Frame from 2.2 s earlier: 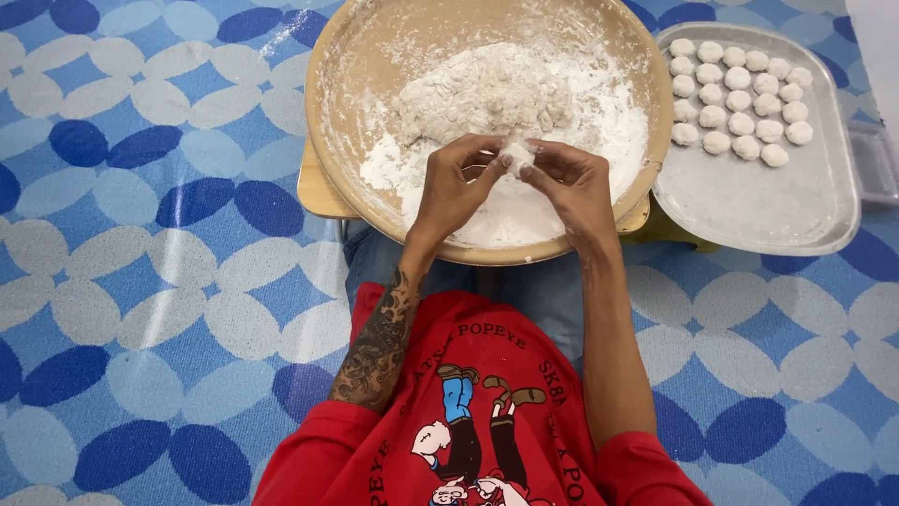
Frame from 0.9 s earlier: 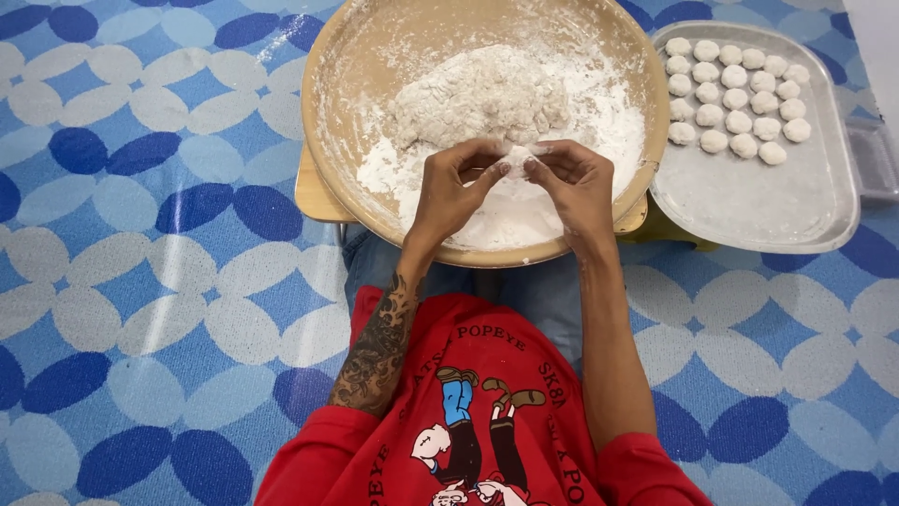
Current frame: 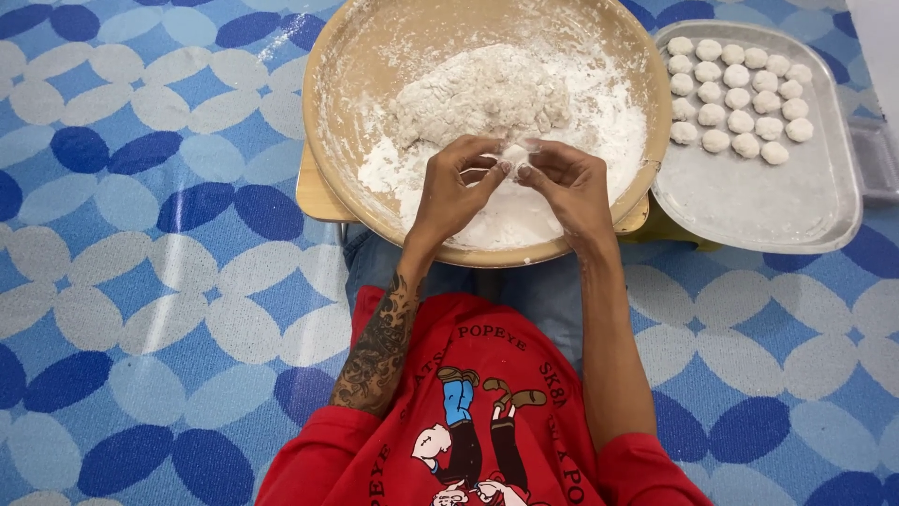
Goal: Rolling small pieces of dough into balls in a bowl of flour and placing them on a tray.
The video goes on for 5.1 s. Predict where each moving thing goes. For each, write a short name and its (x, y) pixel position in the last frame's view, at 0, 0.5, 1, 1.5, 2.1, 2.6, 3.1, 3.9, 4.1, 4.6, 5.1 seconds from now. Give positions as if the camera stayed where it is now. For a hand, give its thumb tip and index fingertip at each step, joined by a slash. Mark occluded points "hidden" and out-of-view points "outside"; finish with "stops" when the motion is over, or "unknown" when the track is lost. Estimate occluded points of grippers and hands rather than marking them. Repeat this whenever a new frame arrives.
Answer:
small round dough ball: (514, 157) (517, 157) (531, 157) (690, 126) (678, 151) (678, 157) (691, 136) stops
left hand: (505, 166)/(506, 142) (504, 170)/(503, 155) (527, 159)/(526, 142) (679, 129)/(689, 110) (678, 105)/(685, 111) (692, 115)/(694, 112) (487, 103)/(491, 74) (295, 181)/(297, 232) (294, 175)/(294, 227) (286, 152)/(283, 192) (539, 70)/(532, 60)
right hand: (518, 169)/(526, 145) (524, 166)/(539, 145) (534, 162)/(547, 141) (700, 131)/(718, 112) (690, 152)/(698, 142) (693, 150)/(694, 144) (663, 184)/(661, 179) (645, 204)/(645, 211) (644, 196)/(646, 208) (650, 186)/(655, 203) (789, 141)/(795, 139)

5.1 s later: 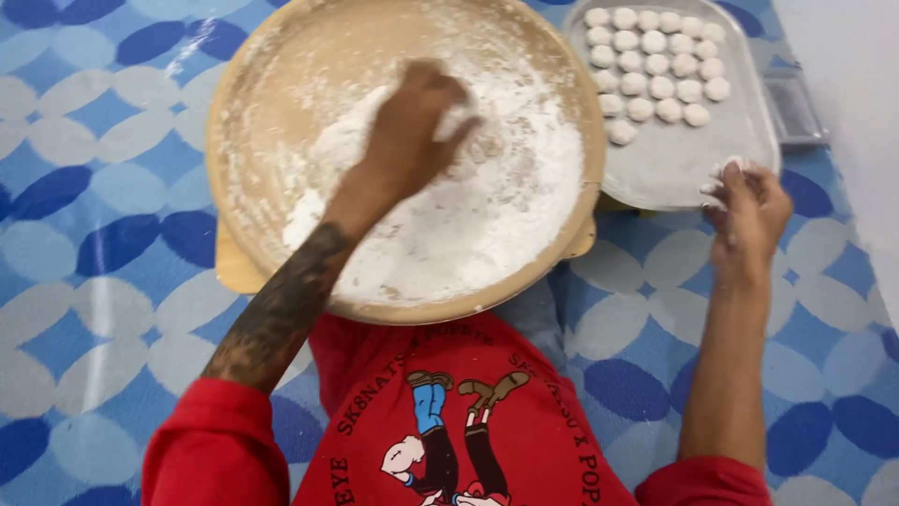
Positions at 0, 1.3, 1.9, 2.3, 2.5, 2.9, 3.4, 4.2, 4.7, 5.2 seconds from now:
metal tray of dough balls: (673, 101) (673, 101) (672, 128) (679, 124) (678, 129) (698, 150) (686, 159) (689, 162) (687, 153) (687, 153)
left hand: (472, 120)/(462, 112) (640, 51)/(634, 28) (581, 42)/(582, 28) (582, 55)/(574, 70) (584, 59)/(573, 67) (597, 83)/(581, 109) (586, 80)/(586, 71) (597, 56)/(609, 40) (552, 47)/(585, 30) (384, 152)/(392, 113)
right hand: (731, 166)/(738, 161) (839, 113)/(784, 131) (778, 97)/(760, 105) (777, 110)/(766, 121) (779, 119)/(762, 131) (794, 131)/(783, 142) (786, 135)/(775, 143) (777, 124)/(774, 135) (745, 98)/(763, 74) (485, 173)/(476, 143)

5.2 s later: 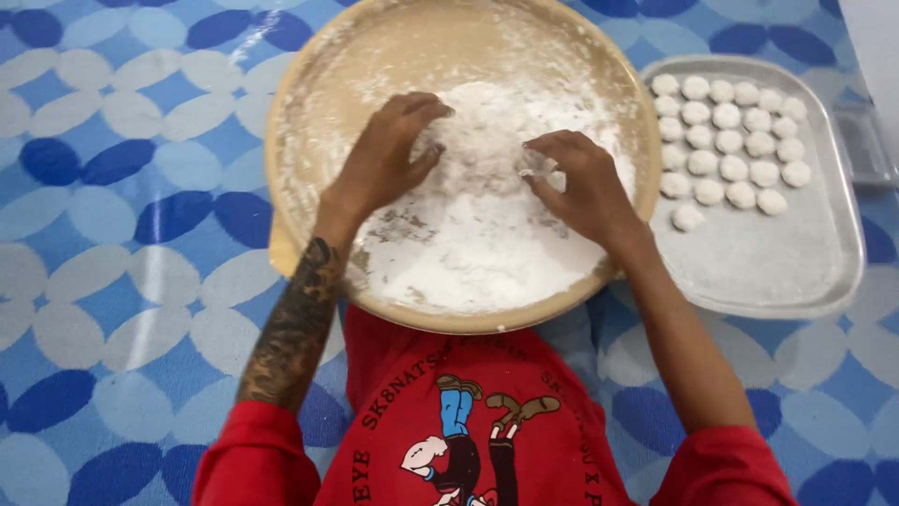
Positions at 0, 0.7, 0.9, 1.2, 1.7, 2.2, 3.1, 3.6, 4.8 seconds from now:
large lump of dough: (475, 141) (426, 144) (426, 144) (451, 140) (467, 139) (467, 150) (470, 127) (477, 82) (496, 158)
left hand: (435, 150)/(449, 112) (376, 193)/(359, 147) (370, 193)/(363, 145) (404, 166)/(371, 105) (458, 160)/(434, 91) (433, 174)/(432, 90) (446, 126)/(421, 91) (414, 68)/(433, 51) (480, 191)/(488, 154)
right hand: (534, 182)/(530, 152) (471, 160)/(460, 137) (478, 160)/(468, 138) (530, 120)/(525, 107) (479, 118)/(495, 74) (498, 145)/(492, 108) (499, 111)/(492, 74) (511, 73)/(514, 52) (523, 202)/(524, 183)

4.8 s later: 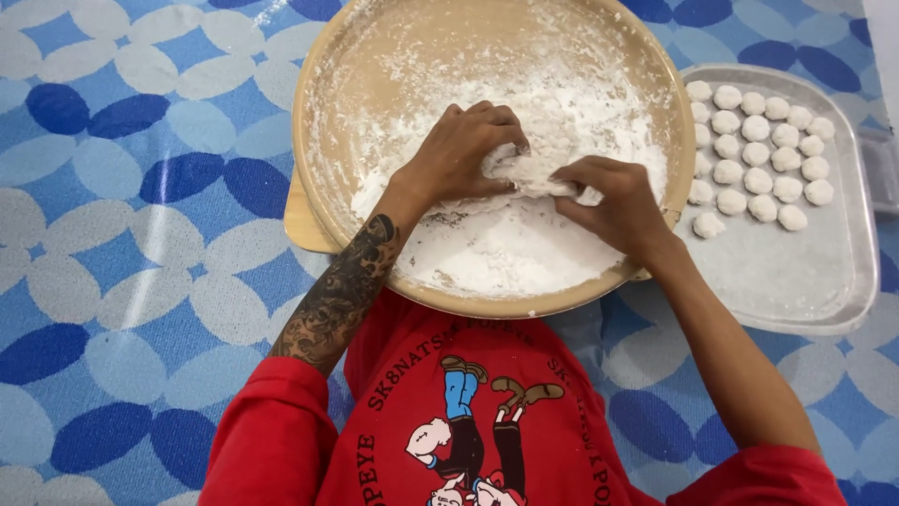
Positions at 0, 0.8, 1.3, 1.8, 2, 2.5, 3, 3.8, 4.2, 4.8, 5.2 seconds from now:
large lump of dough: (531, 152) (532, 153) (533, 155) (534, 162) (529, 164) (529, 171) (529, 171) (532, 165) (519, 160) (528, 163) (520, 160)
small irregular dough piece: hidden (570, 186) (619, 175) (744, 88) (659, 122) (569, 140) (568, 148) (591, 163) (533, 159) (585, 146) (602, 177)
left hand: (509, 184)/(522, 147) (505, 192)/(522, 155) (504, 195)/(523, 158) (501, 201)/(520, 168) (494, 211)/(513, 170) (550, 167)/(567, 124) (531, 169)/(541, 144) (520, 167)/(521, 149) (513, 201)/(513, 145) (508, 181)/(513, 157) (513, 154)/(503, 153)
right hand: (554, 198)/(557, 179) (565, 195)/(556, 168) (609, 190)/(615, 168) (739, 110)/(750, 77) (668, 166)/(674, 101) (579, 153)/(583, 127) (577, 157)/(588, 136) (586, 187)/(592, 150) (534, 169)/(523, 146) (584, 160)/(591, 135) (613, 200)/(607, 167)

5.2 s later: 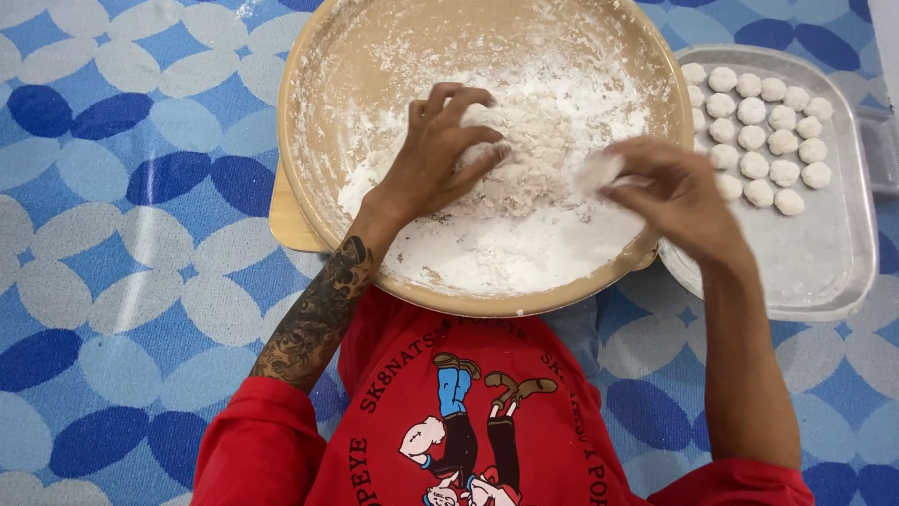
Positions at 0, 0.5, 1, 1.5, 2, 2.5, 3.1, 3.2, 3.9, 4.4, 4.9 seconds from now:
large lump of dough: (514, 157) (509, 157) (508, 156) (514, 159) (502, 157) (500, 156) (503, 151) (501, 151) (499, 151) (484, 145) (484, 145)
small irregular dough piece: (598, 173) (564, 224) (561, 229) (562, 230) (564, 229) (585, 228) (615, 227) (590, 231) (552, 212) (530, 203) (520, 196)
left hand: (507, 152)/(497, 150) (473, 133)/(454, 130) (452, 133)/(467, 125) (467, 127)/(488, 117) (441, 180)/(450, 132) (451, 144)/(446, 106) (483, 189)/(496, 175) (485, 191)/(498, 178) (476, 190)/(486, 179) (499, 194)/(509, 175) (510, 198)/(514, 176)
right hand: (610, 197)/(603, 163) (555, 231)/(551, 200) (552, 235)/(548, 217) (556, 240)/(553, 218) (557, 239)/(554, 217) (541, 231)/(525, 216) (633, 244)/(626, 209) (600, 242)/(590, 224) (558, 219)/(556, 196) (544, 225)/(548, 191) (513, 212)/(526, 191)

